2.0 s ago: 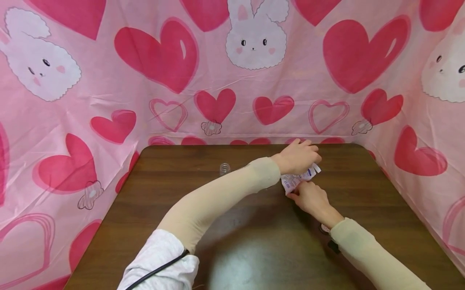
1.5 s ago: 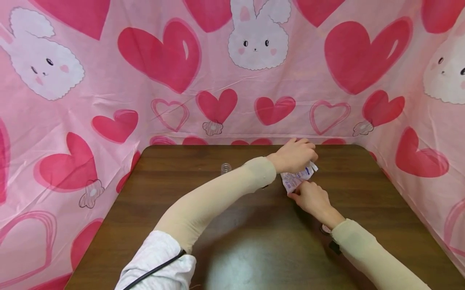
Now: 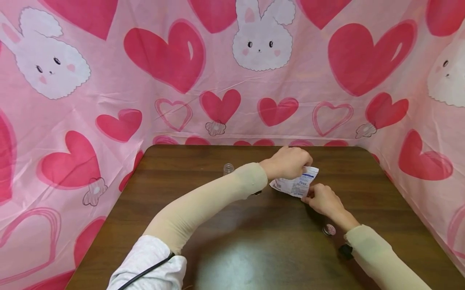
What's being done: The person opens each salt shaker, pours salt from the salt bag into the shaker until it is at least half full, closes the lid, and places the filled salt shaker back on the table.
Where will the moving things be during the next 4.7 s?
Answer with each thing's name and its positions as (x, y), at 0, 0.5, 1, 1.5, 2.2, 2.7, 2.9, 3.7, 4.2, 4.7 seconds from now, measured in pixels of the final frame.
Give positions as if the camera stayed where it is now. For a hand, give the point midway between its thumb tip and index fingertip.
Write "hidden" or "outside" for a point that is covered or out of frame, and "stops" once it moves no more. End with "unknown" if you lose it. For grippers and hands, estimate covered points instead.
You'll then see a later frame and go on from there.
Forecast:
white salt bag with blue print: (296, 180) (295, 180) (291, 178) (286, 172) (282, 163) (283, 158) (283, 158) (279, 161) (276, 158) (269, 154)
left hand: (307, 171) (305, 171) (299, 168) (295, 160) (290, 146) (291, 139) (291, 138) (288, 142) (278, 142) (269, 138)
right hand: (305, 202) (305, 202) (303, 200) (297, 196) (290, 184) (282, 178) (281, 179) (277, 179) (275, 178) (265, 172)

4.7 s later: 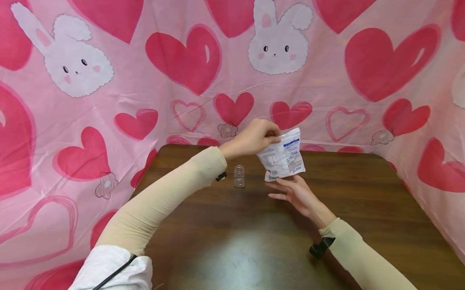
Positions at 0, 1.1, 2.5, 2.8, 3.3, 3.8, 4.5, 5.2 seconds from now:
white salt bag with blue print: (282, 156) (274, 152) (273, 154) (270, 154) (269, 154) (268, 154) (265, 154) (262, 154)
left hand: (282, 140) (262, 142) (262, 142) (257, 143) (251, 145) (248, 147) (243, 151) (239, 153)
right hand: (277, 175) (275, 168) (271, 173) (269, 172) (271, 170) (272, 169) (272, 167) (270, 165)

